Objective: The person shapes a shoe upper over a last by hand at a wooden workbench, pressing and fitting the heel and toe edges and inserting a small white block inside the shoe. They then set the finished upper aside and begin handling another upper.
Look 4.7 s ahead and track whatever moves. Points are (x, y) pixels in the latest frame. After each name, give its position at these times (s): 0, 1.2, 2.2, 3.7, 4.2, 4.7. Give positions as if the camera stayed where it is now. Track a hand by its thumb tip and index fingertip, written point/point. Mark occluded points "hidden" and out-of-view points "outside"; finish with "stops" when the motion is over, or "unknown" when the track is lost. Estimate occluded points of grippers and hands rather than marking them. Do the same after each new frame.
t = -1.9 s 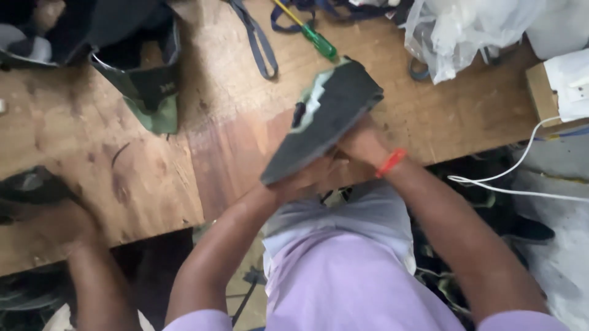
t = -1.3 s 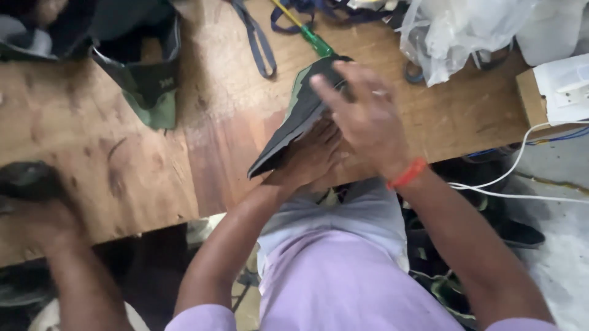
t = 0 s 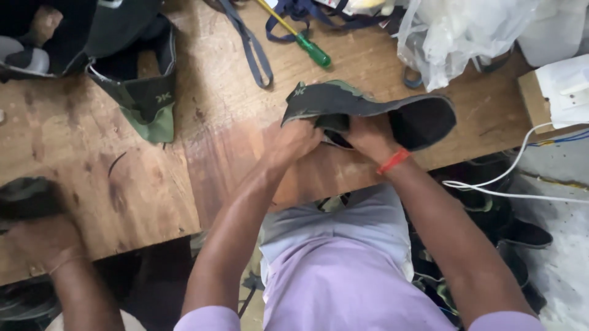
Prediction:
black and green shoe upper: (364, 109) (362, 116) (371, 124) hidden hidden hidden
black and green shoe upper: (136, 81) (136, 81) (136, 81) (237, 115) (359, 170) (317, 208)
left hand: (318, 129)/(322, 111) (340, 164)/(333, 124) (353, 184)/(347, 154) (248, 146)/(247, 138) (284, 195)/(291, 182) (290, 131)/(276, 88)
right hand: (337, 121)/(340, 96) (363, 140)/(347, 126) (348, 136)/(341, 122) (327, 188)/(323, 179) (394, 140)/(400, 102) (373, 161)/(381, 122)

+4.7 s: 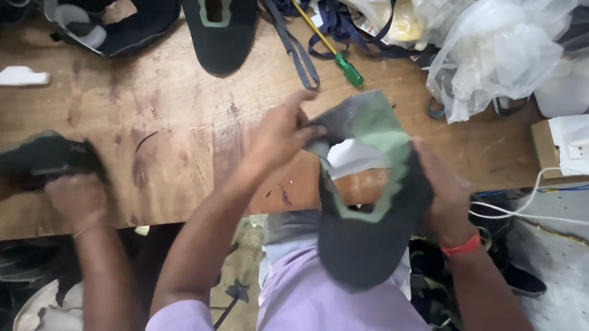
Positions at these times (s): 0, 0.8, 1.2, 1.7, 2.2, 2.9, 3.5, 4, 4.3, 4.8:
black and green shoe upper: (370, 193) (357, 192) (364, 123) (359, 128) (370, 114) (375, 118) (377, 105) (384, 102) (385, 115) (382, 119)
left hand: (323, 138)/(317, 97) (335, 125)/(355, 110) (361, 223)/(365, 224) (360, 146)/(364, 117) (343, 157)/(346, 142) (353, 164)/(353, 144) (368, 163)/(366, 144) (375, 160)/(367, 138) (371, 147)/(372, 129) (366, 165)/(366, 154)
right hand: (398, 179)/(412, 143) (388, 160)/(386, 127) (379, 153)/(385, 153) (329, 165)/(319, 146) (374, 141)/(378, 133) (370, 143)/(378, 137) (367, 143)/(367, 137) (371, 130)/(368, 136) (373, 141)/(367, 142) (372, 141)/(368, 138)

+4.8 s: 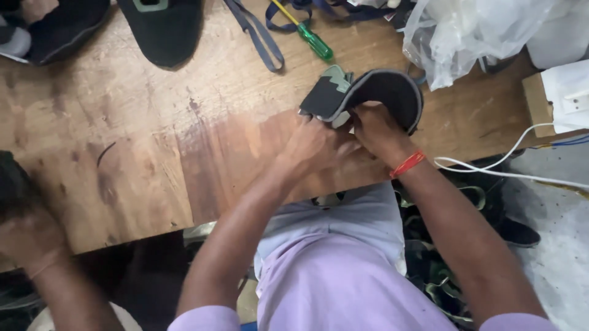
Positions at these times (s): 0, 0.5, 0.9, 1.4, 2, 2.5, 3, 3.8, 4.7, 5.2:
black and green shoe upper: (361, 96) (393, 89) (347, 79) (338, 89) (364, 80) (363, 82) (345, 102) (360, 106) (361, 99) (304, 99)
left hand: (351, 143)/(350, 131) (355, 128)/(353, 131) (332, 123)/(338, 108) (332, 134)/(331, 98) (350, 106)/(350, 89) (350, 114)/(358, 98) (332, 146)/(341, 125) (342, 160)/(353, 134) (353, 160)/(348, 161) (301, 123)/(309, 113)
right hand: (355, 116)/(350, 113) (357, 136)/(351, 120) (366, 132)/(359, 120) (359, 130)/(349, 117) (375, 127)/(370, 106) (371, 124)/(375, 94) (359, 134)/(351, 113) (363, 146)/(363, 116) (344, 129)/(344, 109) (328, 126)/(327, 104)

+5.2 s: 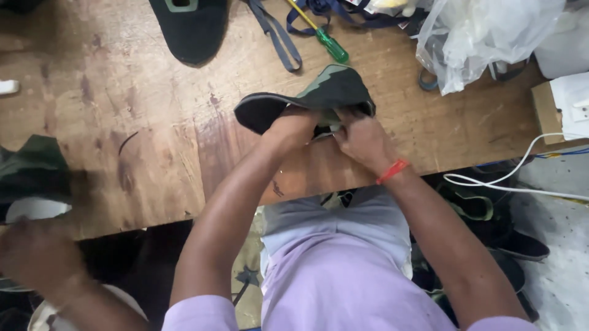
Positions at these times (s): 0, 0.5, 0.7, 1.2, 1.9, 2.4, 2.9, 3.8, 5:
black and green shoe upper: (313, 101) (310, 106) (319, 118) (323, 109) (327, 102) (324, 126) (318, 116) (325, 120) (323, 109)
left hand: (309, 125)/(317, 116) (311, 126)/(313, 124) (324, 131)/(327, 116) (335, 122)/(337, 101) (334, 103)/(338, 89) (325, 128)/(327, 111) (321, 138)/(317, 122) (331, 154)/(330, 144) (335, 123)/(331, 97)
right hand: (336, 129)/(335, 107) (339, 122)/(342, 116) (351, 121)/(352, 122) (354, 119)/(350, 108) (361, 132)/(355, 118) (339, 166)/(344, 141) (320, 162)/(327, 130) (327, 135)/(323, 121) (373, 106)/(360, 89)

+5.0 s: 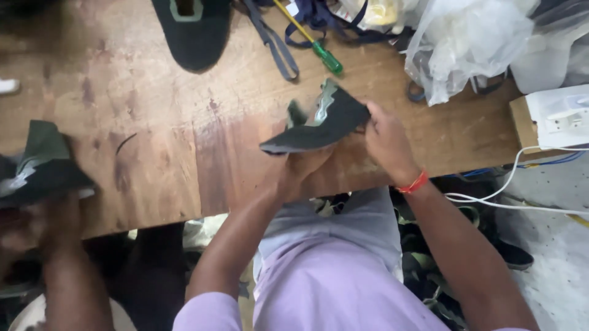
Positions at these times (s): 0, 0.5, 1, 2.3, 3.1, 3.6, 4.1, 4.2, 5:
black and green shoe upper: (320, 121) (346, 111) (351, 123) (357, 118) (351, 131) (358, 129) (363, 130) (365, 124) hidden
left hand: (331, 135)/(327, 111) (316, 137)/(319, 119) (317, 137)/(323, 109) (323, 151)/(323, 147) (346, 175)/(339, 144) (342, 188)/(337, 167) (342, 180)/(342, 163) (341, 171)/(357, 145) (325, 141)/(333, 134)
right hand: (368, 119)/(355, 103) (327, 131)/(319, 117) (343, 136)/(325, 113) (346, 124)/(340, 115) (355, 163)/(340, 158) (333, 154)/(320, 141) (345, 156)/(332, 148) (341, 159)/(330, 147) (344, 159)/(336, 137)

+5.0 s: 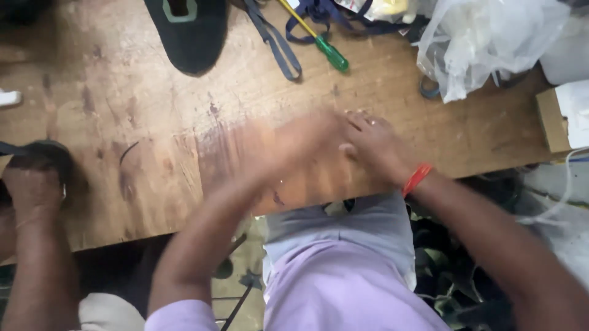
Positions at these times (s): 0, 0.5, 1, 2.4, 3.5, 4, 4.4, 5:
black and green shoe upper: (187, 28) outside outside (361, 156) (318, 99) (356, 84) (360, 86) (366, 97)
left hand: (325, 134)/(334, 127) (210, 38)/(193, 19) (218, 33)/(199, 21) (289, 87)/(275, 42) (339, 127)/(343, 108) (339, 128)/(340, 120) (342, 121)/(343, 114) (338, 138)/(343, 124)
right hand: (346, 152)/(338, 129) (343, 150)/(351, 119) (344, 151)/(351, 123) (396, 141)/(390, 105) (332, 113)/(326, 100) (367, 120)/(370, 104) (360, 124)/(366, 103) (360, 122)/(361, 111)

